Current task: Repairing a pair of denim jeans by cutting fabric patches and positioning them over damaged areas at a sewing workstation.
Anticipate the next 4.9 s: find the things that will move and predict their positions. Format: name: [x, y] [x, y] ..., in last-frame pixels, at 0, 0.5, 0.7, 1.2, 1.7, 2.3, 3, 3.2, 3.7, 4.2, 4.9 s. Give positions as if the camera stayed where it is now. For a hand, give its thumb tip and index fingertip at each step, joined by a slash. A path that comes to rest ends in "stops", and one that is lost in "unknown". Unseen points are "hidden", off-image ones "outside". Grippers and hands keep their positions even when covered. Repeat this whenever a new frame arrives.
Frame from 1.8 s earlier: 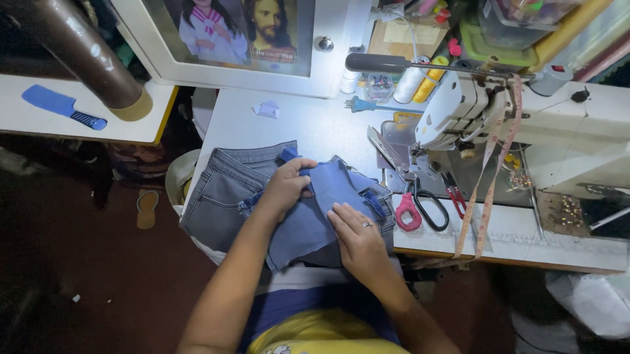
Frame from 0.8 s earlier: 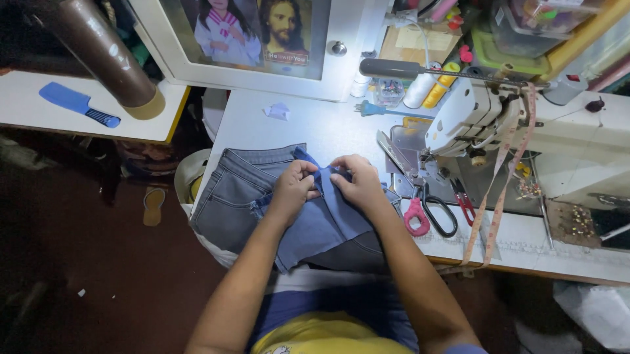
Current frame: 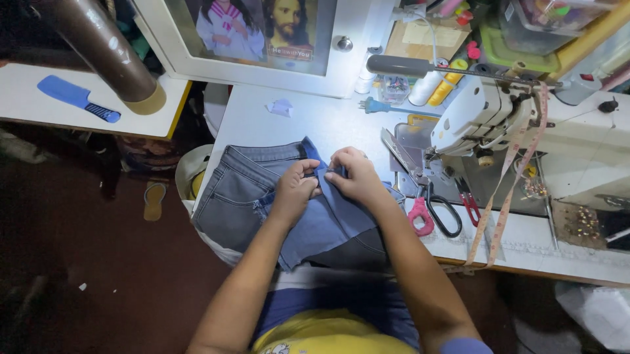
blue denim fabric scrap: [323, 216] [328, 210] [333, 212] [334, 212] [333, 211] [333, 212] [344, 283] [347, 258] [340, 220] [359, 217] [360, 221]
left hand: [317, 181]/[318, 163] [319, 180]/[319, 172] [319, 182]/[322, 175] [319, 185]/[316, 182] [314, 183]/[311, 166] [307, 195]/[308, 168] [329, 312]/[302, 220] [328, 263]/[310, 211] [309, 234]/[300, 201] [327, 205]/[326, 188] [327, 202]/[324, 202]
right hand: [327, 175]/[331, 170] [338, 225]/[333, 208] [343, 249]/[340, 226] [376, 259]/[373, 246] [350, 251]/[354, 242] [358, 219]/[358, 217] [377, 270]/[365, 268] [359, 235]/[351, 234] [353, 188]/[346, 171] [361, 255]/[352, 242] [360, 262]/[354, 256]

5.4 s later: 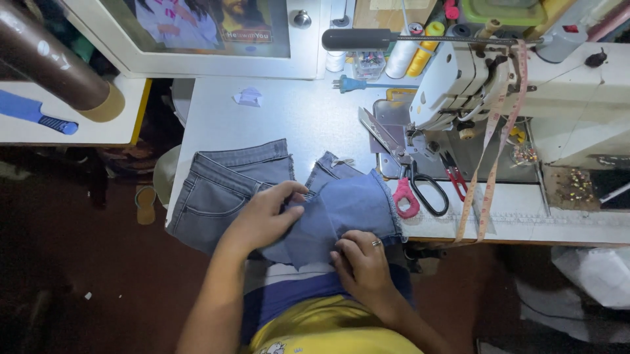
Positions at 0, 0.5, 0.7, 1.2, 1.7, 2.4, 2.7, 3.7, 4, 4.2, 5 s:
blue denim fabric scrap: [338, 214] [325, 213] [321, 208] [305, 153] [305, 142] [306, 147] [307, 147] [306, 151] [306, 153] [305, 148] [305, 141]
grey denim jeans: [234, 203] [246, 211] [248, 203] [245, 184] stops
left hand: [298, 209]/[307, 193] [224, 200]/[189, 186] [211, 182]/[202, 181] [211, 102]/[204, 101] [276, 96]/[266, 101] [283, 124]/[280, 116] [280, 131]/[273, 130] [289, 120]/[292, 111] [296, 120]/[290, 120] [288, 115]/[282, 118] [283, 113]/[275, 115]
right hand: [335, 252]/[338, 246] [325, 220]/[334, 212] [323, 205]/[339, 214] [313, 129]/[328, 137] [313, 120]/[323, 125] [310, 129]/[316, 124] [306, 128]/[308, 123] [305, 124]/[307, 120] [304, 124]/[306, 119] [308, 128]/[306, 122] [323, 143]/[319, 143]

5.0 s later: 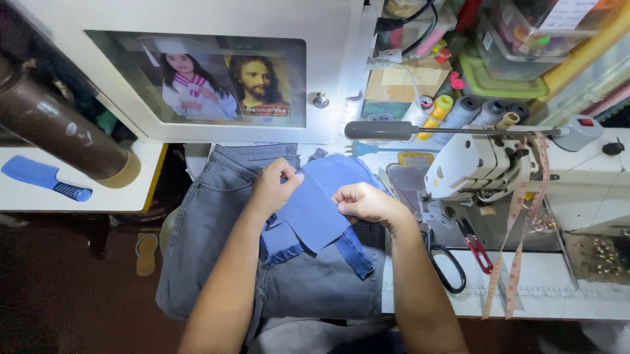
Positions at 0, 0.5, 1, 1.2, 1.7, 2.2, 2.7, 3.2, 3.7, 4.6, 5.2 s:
left hand: [298, 178]/[290, 180] [299, 179]/[291, 181] [300, 180]/[293, 181] [300, 181]/[294, 181] [294, 179]/[292, 182] [297, 179]/[294, 174] [301, 180]/[301, 169] [320, 202]/[314, 195] [284, 191]/[277, 188] [316, 223]/[331, 204] [318, 222]/[321, 207]
right hand: [338, 209]/[334, 208] [342, 212]/[334, 211] [329, 200]/[326, 196] [324, 198]/[322, 182] [298, 246]/[309, 220] [350, 193]/[351, 195] [338, 187]/[338, 172] [345, 174]/[342, 164] [345, 173]/[342, 167] [346, 177]/[345, 172] [344, 173]/[341, 174]

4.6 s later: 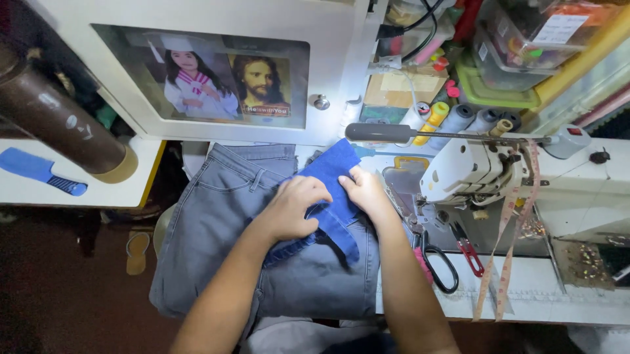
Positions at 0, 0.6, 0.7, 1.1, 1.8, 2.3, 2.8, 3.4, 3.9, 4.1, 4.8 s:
blue denim fabric scrap: [322, 199] [322, 202] [322, 202] [316, 206] [312, 205] [316, 203] [311, 205] [313, 207] [312, 207] [309, 207] [320, 204]
left hand: [313, 222]/[328, 204] [315, 221]/[318, 207] [315, 225]/[318, 209] [295, 195]/[301, 182] [288, 180]/[297, 175] [292, 183]/[294, 175] [286, 187]/[294, 173] [288, 191]/[294, 171] [280, 192]/[279, 188] [278, 188]/[277, 191] [302, 196]/[306, 192]
right hand: [343, 178]/[342, 173] [342, 174]/[339, 174] [342, 173]/[339, 173] [342, 172]/[339, 172] [337, 180]/[340, 176] [294, 252]/[287, 211] [317, 215]/[310, 198] [308, 187]/[310, 187] [307, 194]/[305, 185] [308, 196]/[300, 187] [306, 202]/[306, 201]

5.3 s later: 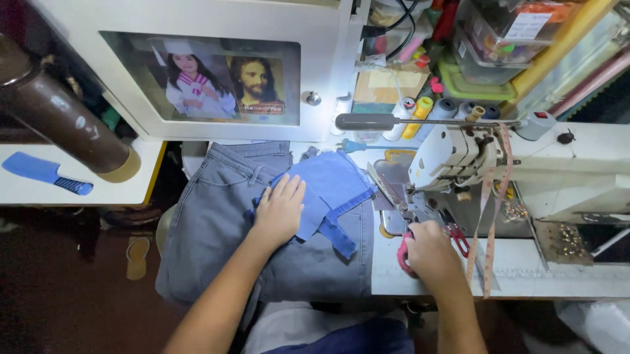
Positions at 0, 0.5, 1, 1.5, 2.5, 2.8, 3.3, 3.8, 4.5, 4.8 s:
large scissors with pink and black handles: [407, 220] [409, 229] [421, 251] [375, 254] [385, 245] [385, 247] [375, 249] [368, 243] [345, 239] [345, 239]
left hand: [302, 207]/[303, 184] [320, 202]/[302, 176] [313, 202]/[292, 175] stops
right hand: [411, 236]/[409, 232] [415, 260]/[422, 261] [420, 287]/[441, 285] [393, 280]/[400, 279] [404, 261]/[415, 264] [405, 265]/[413, 266] [398, 258]/[402, 269] [393, 247]/[395, 266] [369, 235]/[369, 262] [363, 240]/[370, 263]

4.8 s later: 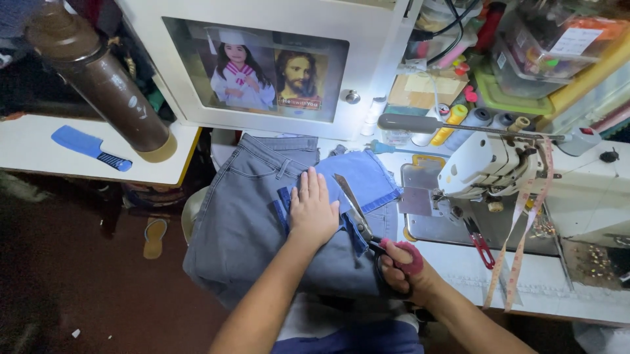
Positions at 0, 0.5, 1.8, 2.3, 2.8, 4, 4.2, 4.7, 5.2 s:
large scissors with pink and black handles: [370, 237] [360, 223] [341, 211] [338, 212] [336, 212] [413, 278] [450, 258] [431, 232] [428, 238]
small blue denim patch: hidden hidden hidden hidden hidden hidden hidden [285, 191] [296, 207]
left hand: [337, 202]/[319, 174] [336, 203]/[319, 173] [318, 193]/[313, 185] [315, 179]/[307, 169] [308, 174]/[306, 177] [307, 177]/[305, 172] [307, 176]/[304, 175] [266, 160]/[272, 170] [291, 164]/[287, 174]
right hand: [386, 240]/[391, 264] [380, 224]/[377, 253] [367, 208]/[354, 235] [362, 210]/[347, 237] [359, 211]/[346, 239] [411, 318]/[432, 317] [436, 283]/[454, 295] [427, 268]/[441, 263] [330, 227]/[355, 214]

